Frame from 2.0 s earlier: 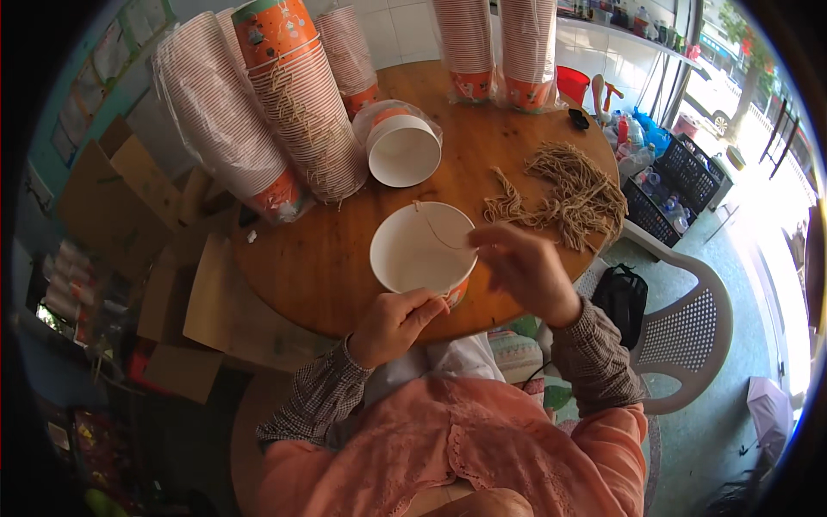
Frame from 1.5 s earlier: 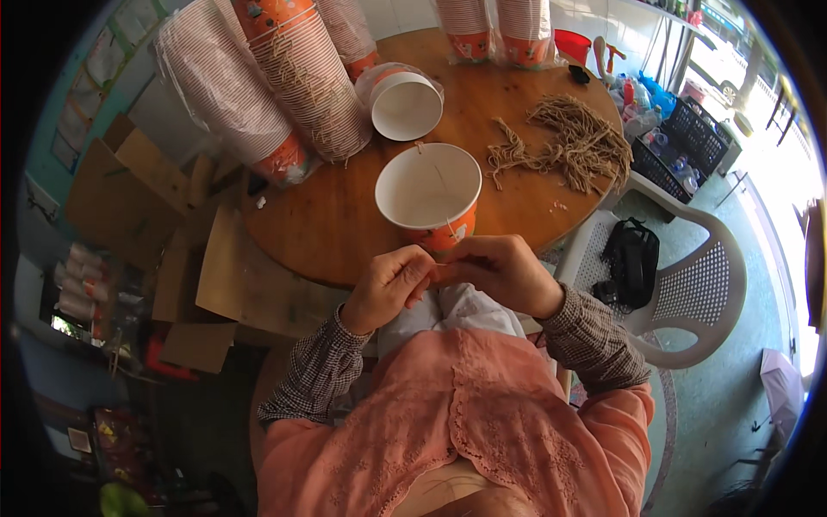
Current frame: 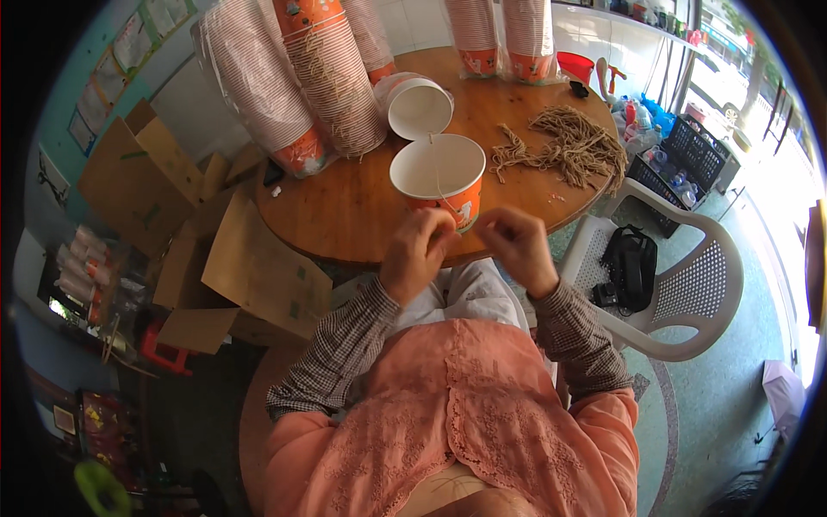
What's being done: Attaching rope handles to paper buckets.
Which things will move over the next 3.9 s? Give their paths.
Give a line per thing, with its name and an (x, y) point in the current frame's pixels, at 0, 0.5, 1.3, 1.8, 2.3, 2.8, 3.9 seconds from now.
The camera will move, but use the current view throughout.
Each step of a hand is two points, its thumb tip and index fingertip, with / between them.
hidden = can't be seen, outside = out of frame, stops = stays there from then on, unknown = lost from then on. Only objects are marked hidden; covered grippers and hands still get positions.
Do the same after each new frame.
orange paper bucket: (439, 181) (430, 326) (429, 348) (427, 337) (412, 306) (410, 309) (428, 347)
twine rope handle: (439, 185) (424, 226) (395, 303) (398, 302) (407, 288) (408, 295) (447, 322)
left hand: (455, 229)/(448, 218) (417, 311)/(418, 299) (424, 331)/(425, 312) (429, 332)/(434, 310) (425, 327)/(430, 309) (425, 333)/(429, 315) (445, 330)/(451, 330)
right hand: (488, 223)/(487, 222) (462, 286)/(462, 280) (453, 331)/(459, 326) (456, 331)/(460, 324) (461, 325)/(465, 318) (453, 327)/(456, 320) (461, 338)/(464, 331)

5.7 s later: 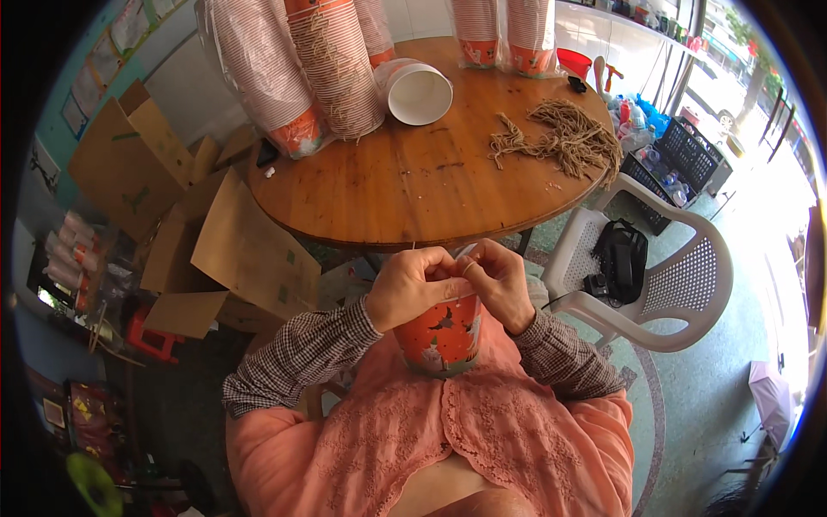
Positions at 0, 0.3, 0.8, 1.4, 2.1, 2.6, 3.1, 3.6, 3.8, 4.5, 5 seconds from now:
left hand: (464, 282)/(461, 275) (455, 273)/(459, 287) (454, 269)/(457, 284) (457, 273)/(461, 279) (462, 266)/(469, 274) (459, 268)/(464, 274) (460, 269)/(460, 268) (461, 272)/(464, 271) (457, 270)/(462, 277) (454, 273)/(459, 270) (467, 275)/(471, 270)
right hand: (466, 260)/(471, 265) (486, 251)/(480, 240) (485, 289)/(479, 279) (487, 277)/(488, 271) (463, 271)/(467, 267) (472, 274)/(468, 266) (481, 275)/(480, 270) (481, 275)/(482, 269) (478, 275)/(478, 267) (479, 275)/(479, 266) (485, 270)/(483, 267)

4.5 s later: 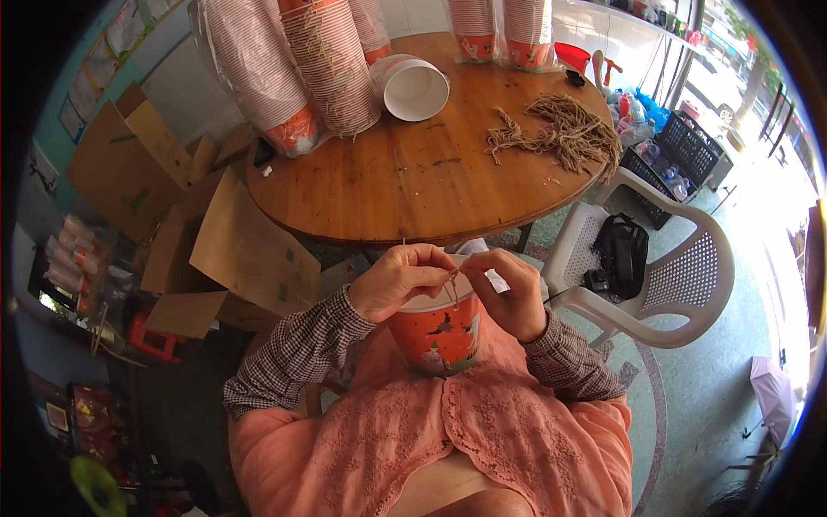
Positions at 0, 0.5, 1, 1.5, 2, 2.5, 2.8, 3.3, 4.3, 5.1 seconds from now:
orange paper bucket: (435, 322) (438, 321) (439, 318) (436, 319) (438, 319) (441, 320) (459, 315) (453, 319) (447, 321) (441, 319)
twine rope handle: (454, 282) (462, 279) (460, 277) (460, 271) (459, 269) (465, 271) (465, 254) (456, 254) (459, 251) (461, 273)
left hand: (449, 270)/(454, 267) (462, 272)/(466, 268) (456, 269)/(458, 267) (448, 270)/(449, 271) (445, 285)/(441, 281) (452, 294)/(449, 290) (472, 282)/(465, 271) (464, 277)/(463, 273) (468, 278)/(459, 277) (433, 305)/(424, 306)
right hand: (474, 272)/(474, 264) (480, 267)/(478, 264) (472, 261)/(471, 259) (475, 244)/(472, 251) (483, 243)/(481, 242) (479, 245)/(482, 243) (474, 252)/(477, 239) (466, 248)/(471, 235) (473, 229)/(473, 229) (494, 214)/(492, 219)

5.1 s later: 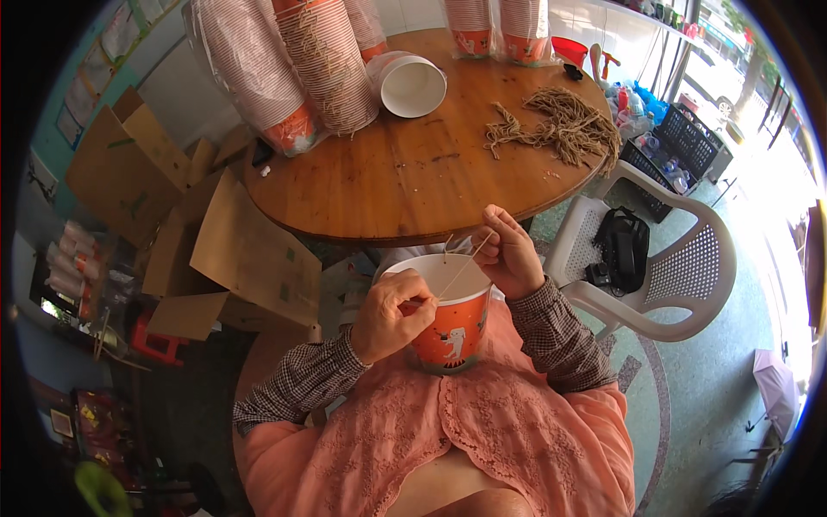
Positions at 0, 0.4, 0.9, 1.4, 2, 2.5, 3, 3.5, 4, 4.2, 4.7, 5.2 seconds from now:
orange paper bucket: (442, 314) (442, 310) (430, 292) (382, 95) outside outside outside outside outside stops
twine rope handle: (461, 268) (442, 250) (433, 265) hidden hidden hidden hidden hidden hidden hidden hidden hidden
left hand: (433, 300)/(425, 301) (426, 301)/(419, 302) (405, 254)/(399, 246) (342, 59)/(345, 51) outside (257, 8)/(254, 14) outside outside (393, 112)/(381, 105) (386, 113)/(376, 111) (385, 119)/(380, 122) (377, 129)/(371, 127)
right hand: (494, 208)/(491, 213) (510, 277)/(509, 274) (484, 315)/(464, 294) (434, 104)/(433, 80) (430, 137)/(427, 131) (421, 153)/(417, 150) (420, 154)/(418, 152) (425, 150)/(422, 146) (452, 106)/(457, 101) (443, 100)/(450, 99) (441, 100)/(446, 97) (445, 110)/(447, 100)

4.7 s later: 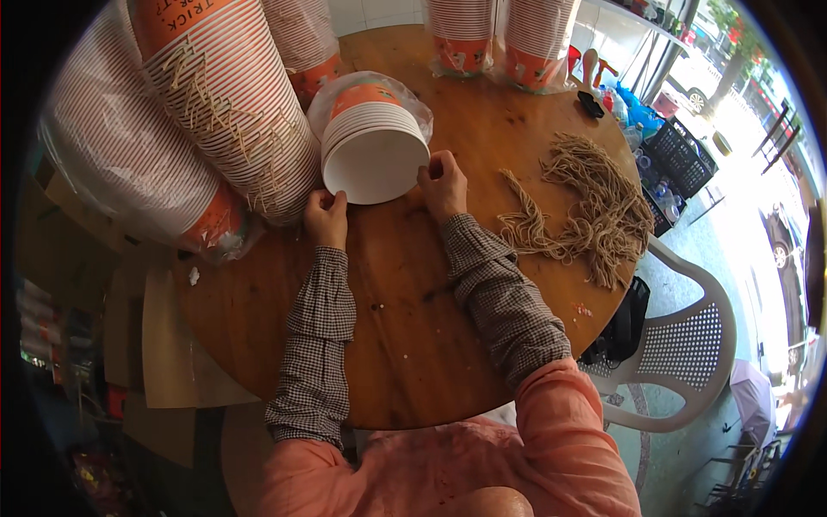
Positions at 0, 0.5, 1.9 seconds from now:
orange paper bucket: (375, 164) (370, 182) (373, 192)
left hand: (342, 191)/(335, 194) (332, 212)/(322, 207) (449, 261)/(448, 253)
right hand: (425, 167)/(432, 162) (435, 197)/(437, 178) (499, 237)/(506, 233)

